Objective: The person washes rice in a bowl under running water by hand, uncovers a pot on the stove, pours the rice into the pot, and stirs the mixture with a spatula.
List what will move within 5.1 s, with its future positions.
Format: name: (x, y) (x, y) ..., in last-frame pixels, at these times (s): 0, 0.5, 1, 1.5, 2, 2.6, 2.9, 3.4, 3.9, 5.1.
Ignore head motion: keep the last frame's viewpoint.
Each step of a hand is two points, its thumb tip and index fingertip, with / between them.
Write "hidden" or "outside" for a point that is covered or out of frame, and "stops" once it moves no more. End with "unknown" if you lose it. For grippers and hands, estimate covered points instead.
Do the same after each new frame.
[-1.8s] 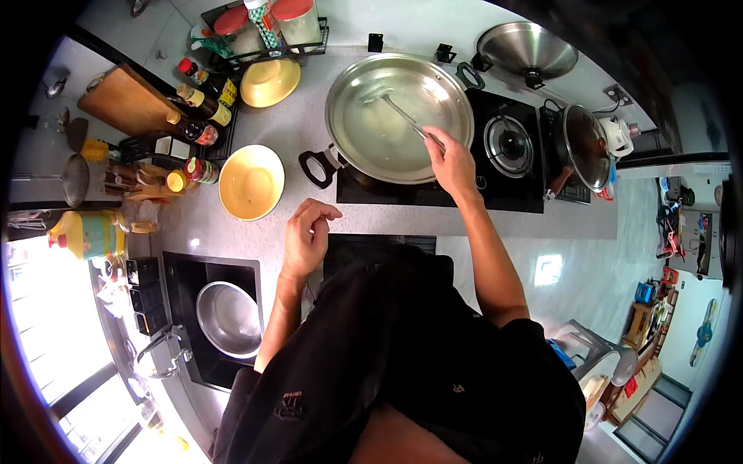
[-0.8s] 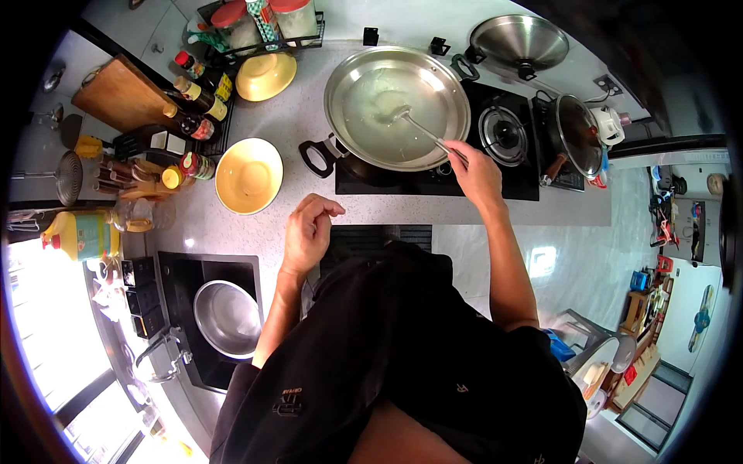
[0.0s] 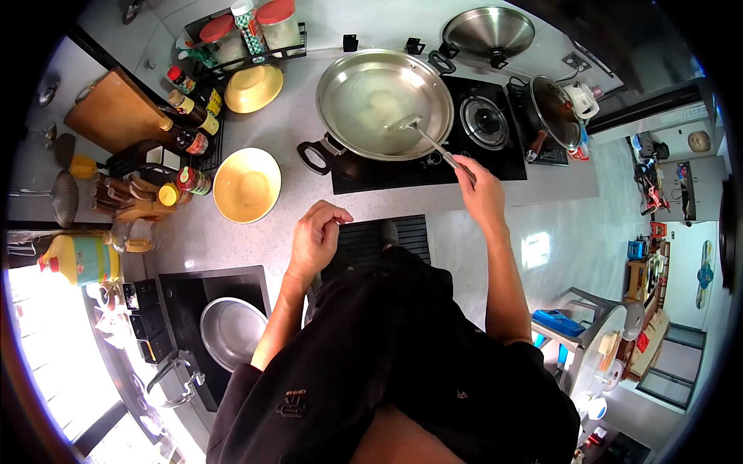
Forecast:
long-handled steel spatula: (432, 143) (425, 138) (402, 122) (365, 144) (360, 146) (357, 149) (358, 150) (361, 152) (365, 152) (375, 130)
left hand: (331, 221)/(345, 219) (423, 182)/(423, 180) (398, 168)/(400, 163) (348, 174)/(343, 155) (342, 180)/(335, 165) (343, 184)/(335, 167) (344, 184)/(335, 169) (346, 182)/(338, 170) (351, 175)/(343, 165) (364, 150)/(355, 143)
right hand: (459, 169)/(459, 157) (457, 167)/(449, 152) (448, 186)/(450, 150) (457, 209)/(452, 189) (455, 222)/(450, 215) (463, 258)/(460, 259) (456, 249)/(453, 246) (455, 248)/(451, 246) (458, 250)/(454, 249) (464, 246)/(460, 246)

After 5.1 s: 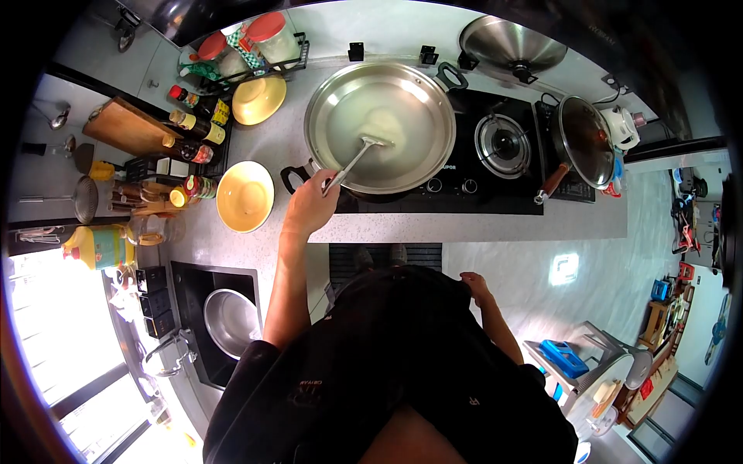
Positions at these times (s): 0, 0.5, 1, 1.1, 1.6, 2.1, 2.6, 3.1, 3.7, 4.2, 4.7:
long-handled steel spatula: (352, 162) (358, 149) (360, 136) (360, 131) (362, 116) (369, 129) (372, 148) (366, 168) (350, 184) (322, 186) (325, 194)
left hand: (336, 185)/(332, 175) (343, 171)/(341, 161) (347, 157)/(344, 147) (347, 153)/(344, 142) (353, 136)/(349, 126) (357, 151)/(353, 141) (358, 170)/(354, 158) (351, 190)/(348, 176) (333, 209)/(332, 193) (306, 217)/(304, 202) (309, 227)/(307, 210)

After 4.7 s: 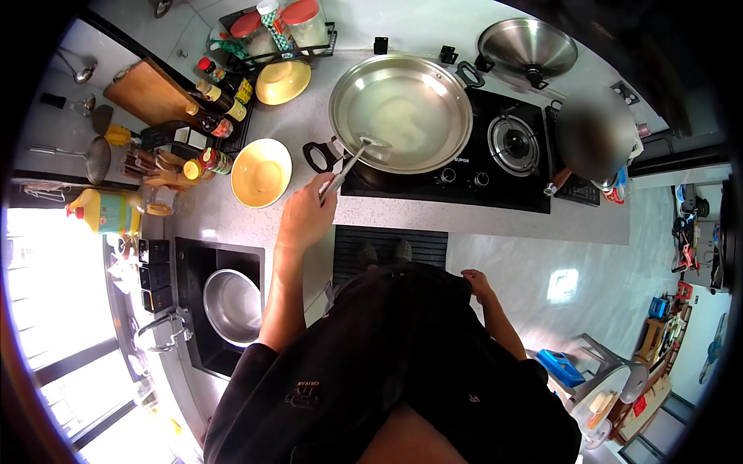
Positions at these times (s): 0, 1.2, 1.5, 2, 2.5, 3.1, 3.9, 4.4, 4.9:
long-handled steel spatula: (351, 164) (350, 166) (351, 166) (351, 165) (355, 157) (362, 143) (376, 123) (387, 105) (390, 114)
left hand: (332, 194)/(331, 178) (332, 194)/(331, 181) (333, 193)/(332, 181) (335, 189)/(334, 178) (338, 179)/(337, 167) (345, 164)/(346, 153) (364, 139)/(363, 130) (374, 124)/(373, 115) (380, 133)/(376, 123)

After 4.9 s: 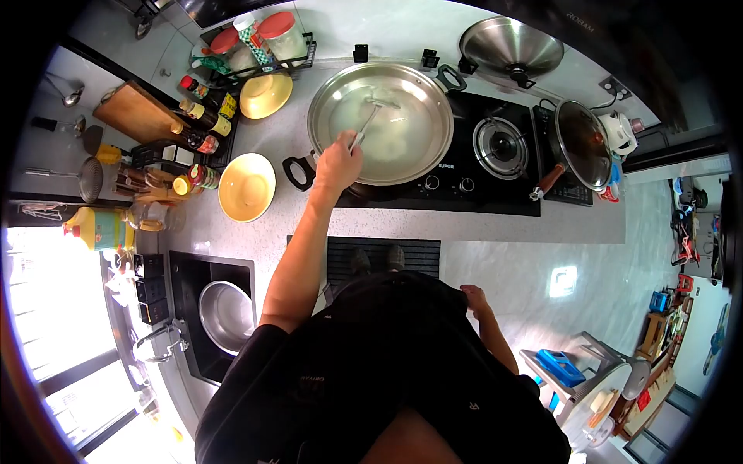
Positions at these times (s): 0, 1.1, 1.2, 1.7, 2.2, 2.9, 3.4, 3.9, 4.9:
long-handled steel spatula: (366, 125) (364, 158) (364, 162) (377, 176) (395, 178) (422, 174) (420, 163) (431, 167) (431, 181)
left hand: (356, 146)/(352, 135) (352, 181)/(351, 167) (352, 184)/(350, 170) (370, 211)/(363, 189) (408, 244)/(392, 207) (337, 295)/(339, 278) (333, 292)/(337, 278) (350, 268)/(348, 269) (351, 306)/(358, 298)
right hand: (462, 288)/(459, 286) (464, 278)/(461, 277) (464, 272)/(460, 273) (392, 204)/(372, 212) (404, 211)/(398, 211) (430, 190)/(434, 193) (448, 199)/(449, 198) (456, 204)/(461, 204) (447, 210)/(450, 207)

